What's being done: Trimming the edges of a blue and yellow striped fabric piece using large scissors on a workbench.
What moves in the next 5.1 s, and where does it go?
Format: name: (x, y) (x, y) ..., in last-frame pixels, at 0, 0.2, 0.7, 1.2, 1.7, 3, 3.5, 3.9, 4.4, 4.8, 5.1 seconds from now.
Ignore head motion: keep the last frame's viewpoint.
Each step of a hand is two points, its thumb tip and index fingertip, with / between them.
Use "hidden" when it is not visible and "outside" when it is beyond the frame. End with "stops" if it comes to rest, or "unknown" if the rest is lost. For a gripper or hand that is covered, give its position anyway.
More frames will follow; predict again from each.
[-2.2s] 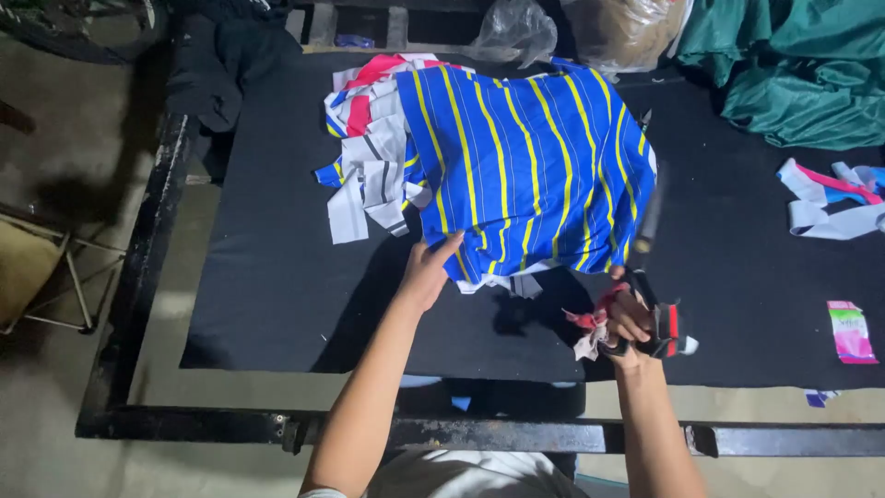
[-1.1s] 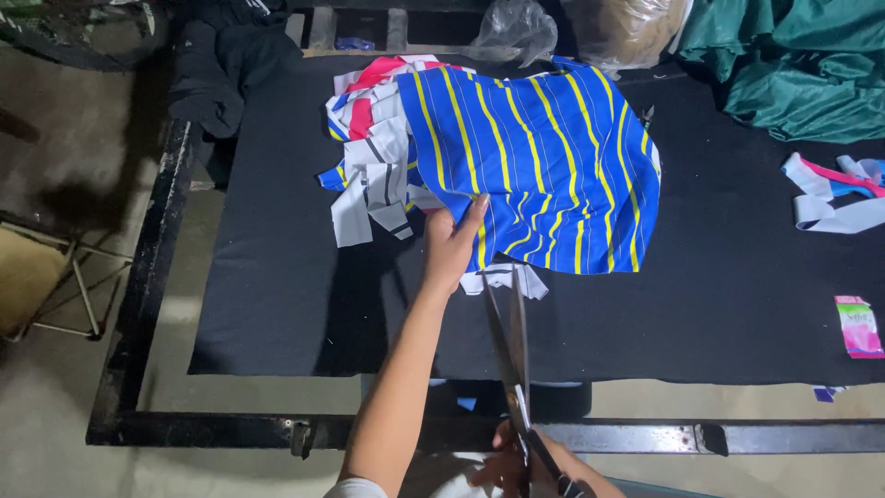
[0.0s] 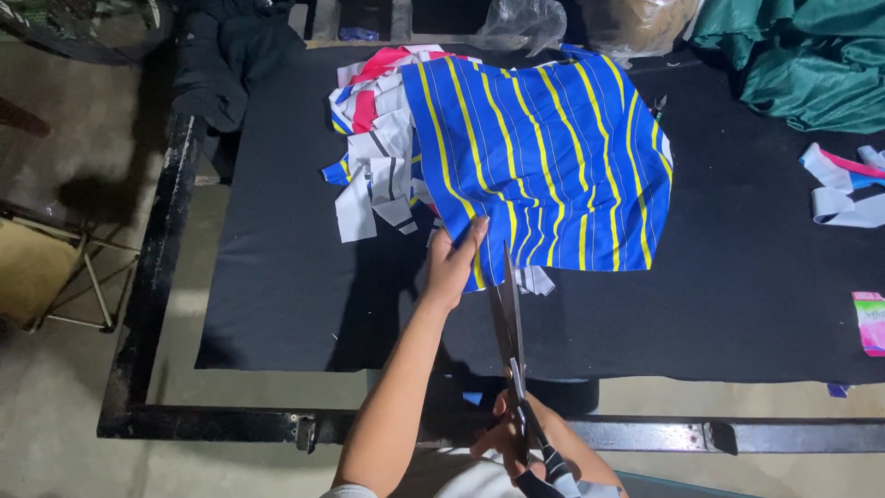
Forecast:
large tailor's scissors: (516, 373) (513, 365) (513, 352) (518, 352) (509, 355) (509, 356) (507, 355) (507, 355) (505, 354) (506, 351) (508, 344)
right hand: (497, 439)/(489, 416) (528, 436)/(503, 409) (510, 429)/(492, 409) (531, 436)/(501, 350) (510, 427)/(486, 370) (516, 430)/(487, 378) (498, 423)/(489, 379) (509, 429)/(487, 380) (495, 418)/(488, 384) (507, 429)/(485, 378) (514, 422)/(488, 363)

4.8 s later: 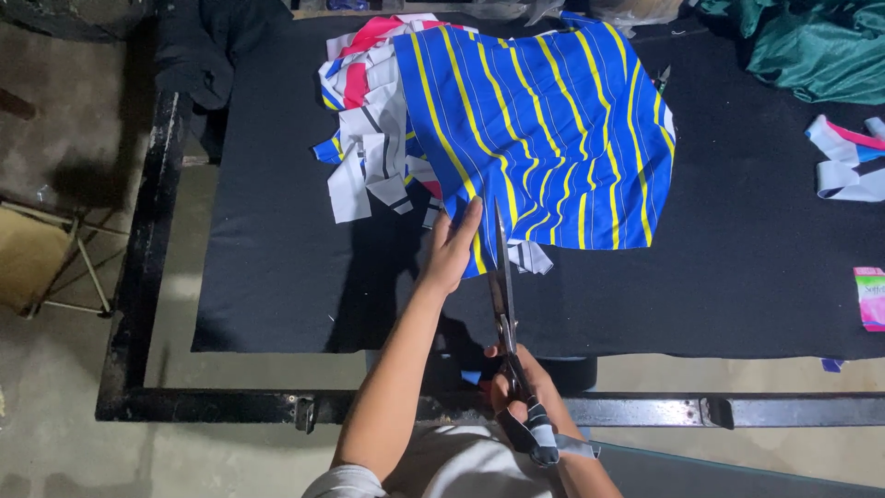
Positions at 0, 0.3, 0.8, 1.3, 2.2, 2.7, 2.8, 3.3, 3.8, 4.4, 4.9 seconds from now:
large tailor's scissors: (505, 329) (506, 323) (506, 323) (505, 325) (506, 326) (507, 325) (507, 325) (527, 341) (656, 297) (687, 233) (694, 235)
left hand: (475, 209)/(469, 192) (475, 212)/(473, 194) (469, 208)/(466, 192) (462, 206)/(461, 196) (456, 204)/(465, 184) (456, 203)/(463, 186) (456, 203)/(461, 187) (460, 204)/(469, 189) (458, 193)/(474, 179) (465, 196)/(468, 181) (472, 197)/(468, 191)
right hand: (507, 407)/(484, 357) (513, 400)/(486, 342) (501, 391)/(490, 352) (498, 388)/(491, 355) (496, 385)/(490, 353) (494, 385)/(491, 354) (495, 386)/(492, 354) (554, 413)/(512, 366) (629, 346)/(638, 307) (646, 275)/(718, 247) (656, 289)/(727, 249)

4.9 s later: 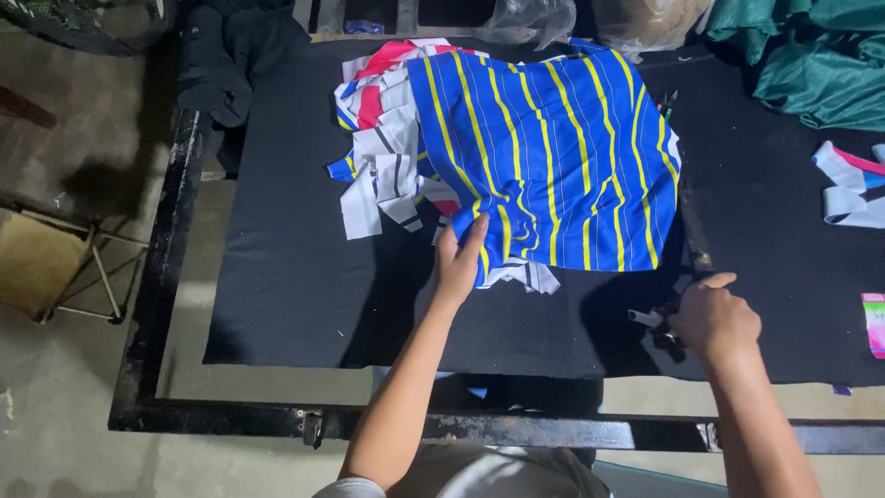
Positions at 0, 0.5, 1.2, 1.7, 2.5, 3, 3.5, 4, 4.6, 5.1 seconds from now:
large tailor's scissors: (700, 260) (679, 272) stops
blue and yellow striped fabric: (546, 162) (545, 166) (545, 169) (536, 202) (545, 209) (545, 206) (544, 210) (538, 209) (543, 218) (537, 217)
left hand: (481, 221)/(476, 214) (513, 234)/(512, 225) (493, 223)/(459, 178) (507, 268)/(518, 240) (500, 234)/(494, 223) (510, 237)/(487, 217) (516, 253)/(493, 212) (501, 266)/(512, 198) (429, 225)/(448, 232) (522, 268)/(510, 252)
right hand: (662, 312)/(733, 274) (560, 307)/(593, 223) (547, 286)/(540, 264) (589, 231)/(566, 244) (568, 244)/(553, 246) (601, 220)/(569, 230) (589, 234)/(562, 235) (556, 290)/(554, 275) (541, 283)/(530, 285) (554, 273)/(544, 265)

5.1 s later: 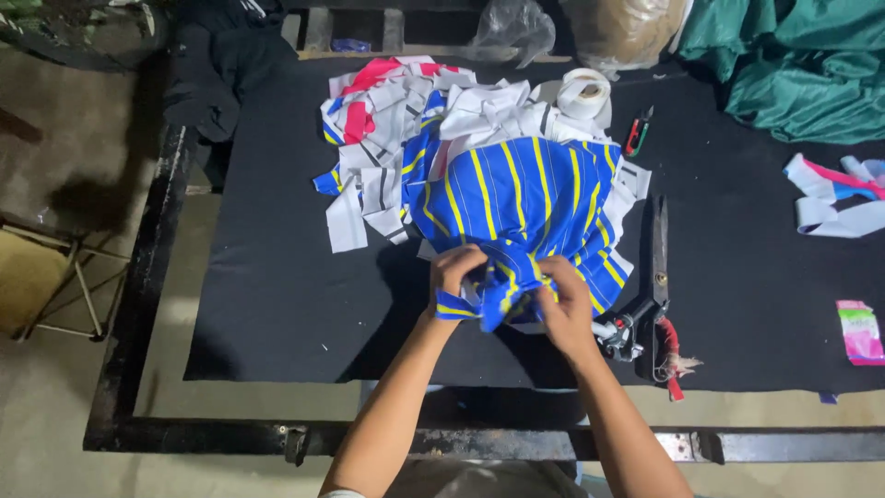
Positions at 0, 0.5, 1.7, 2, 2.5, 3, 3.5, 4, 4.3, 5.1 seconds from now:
blue and yellow striped fabric: (520, 228) (525, 230) (561, 250) (555, 279) (587, 284) (583, 126) (539, 172) (546, 181) stops
left hand: (506, 279)/(494, 262) (495, 266)/(489, 247) (534, 292)/(528, 298) (500, 288)/(501, 279) (478, 332)/(465, 307) (418, 124)/(416, 100) (456, 218)/(446, 226) (483, 244)/(476, 249) (505, 253)/(483, 266) (512, 244)/(508, 239)
right hand: (536, 282)/(527, 275) (542, 270)/(544, 262) (522, 283)/(548, 238) (568, 271)/(571, 255) (726, 218)/(714, 207) outside (593, 148)/(615, 122) (549, 257)/(575, 241) (557, 249)/(559, 244) (553, 237)/(559, 241)

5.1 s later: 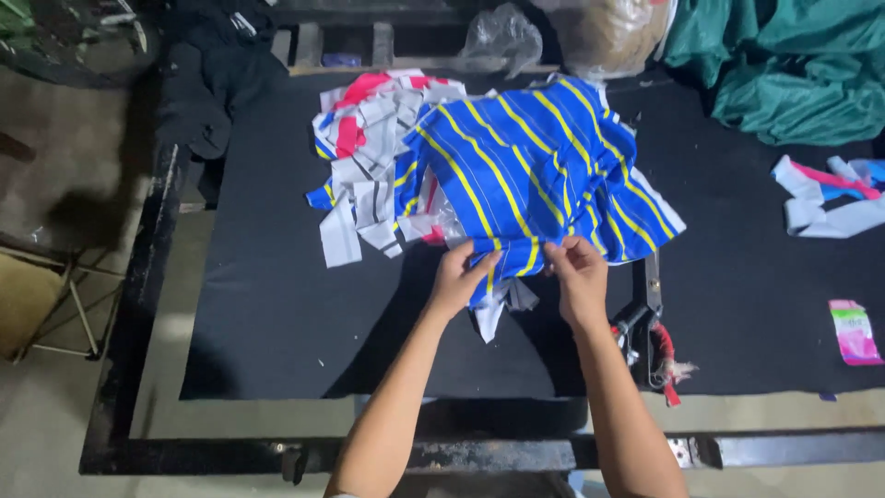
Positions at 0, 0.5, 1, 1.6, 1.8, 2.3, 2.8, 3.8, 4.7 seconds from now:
large tailor's scissors: (654, 288) (654, 288) (654, 288) (654, 288) (654, 288) (654, 288) (654, 288) (649, 293) (599, 317)
blue and yellow striped fabric: (542, 187) (545, 185) (542, 187) (543, 190) (539, 189) (540, 184) (523, 172) (521, 192) (503, 186)
left hand: (505, 253)/(501, 248) (470, 235)/(470, 235) (458, 232)/(472, 250) (496, 260)/(502, 260) (501, 267)/(507, 262) (517, 262)/(505, 245) (476, 237)/(474, 232) (466, 245)/(445, 250) (455, 253)/(449, 233)
right hand: (546, 244)/(552, 248) (510, 261)/(533, 233) (536, 268)/(523, 253) (539, 266)/(523, 260) (530, 230)/(530, 228) (455, 139)/(455, 144) (430, 105)/(437, 84) (616, 339)/(651, 322) (633, 367)/(588, 343)

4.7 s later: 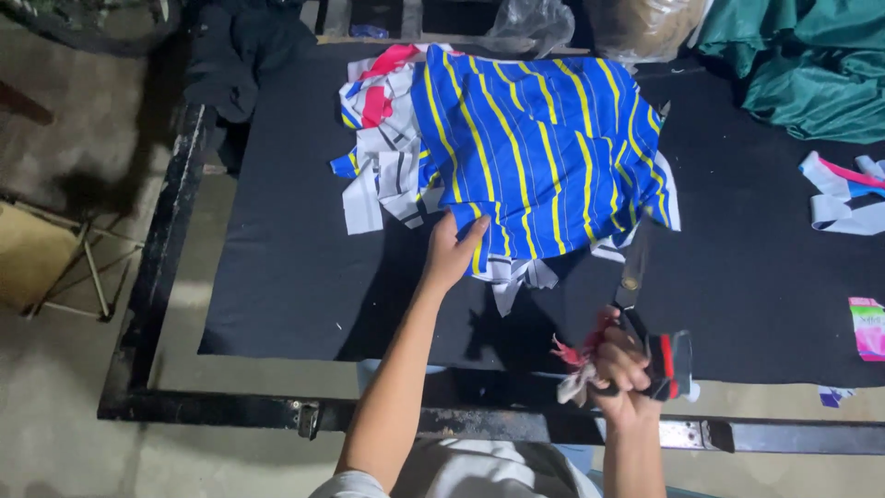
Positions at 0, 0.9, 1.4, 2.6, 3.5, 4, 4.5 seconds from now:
large tailor's scissors: (628, 292) (522, 368) (522, 345) (515, 311) (518, 313) (515, 311) (515, 306)
left hand: (487, 220)/(479, 202) (482, 214)/(476, 199) (478, 216)/(466, 204) (486, 223)/(474, 200) (483, 224)/(473, 200) (469, 217)/(458, 192) (470, 217)/(466, 196)
right hand: (665, 337)/(619, 313) (538, 428)/(504, 409) (541, 425)/(500, 384) (529, 389)/(500, 353) (530, 388)/(501, 355) (535, 392)/(491, 340) (531, 384)/(495, 330)

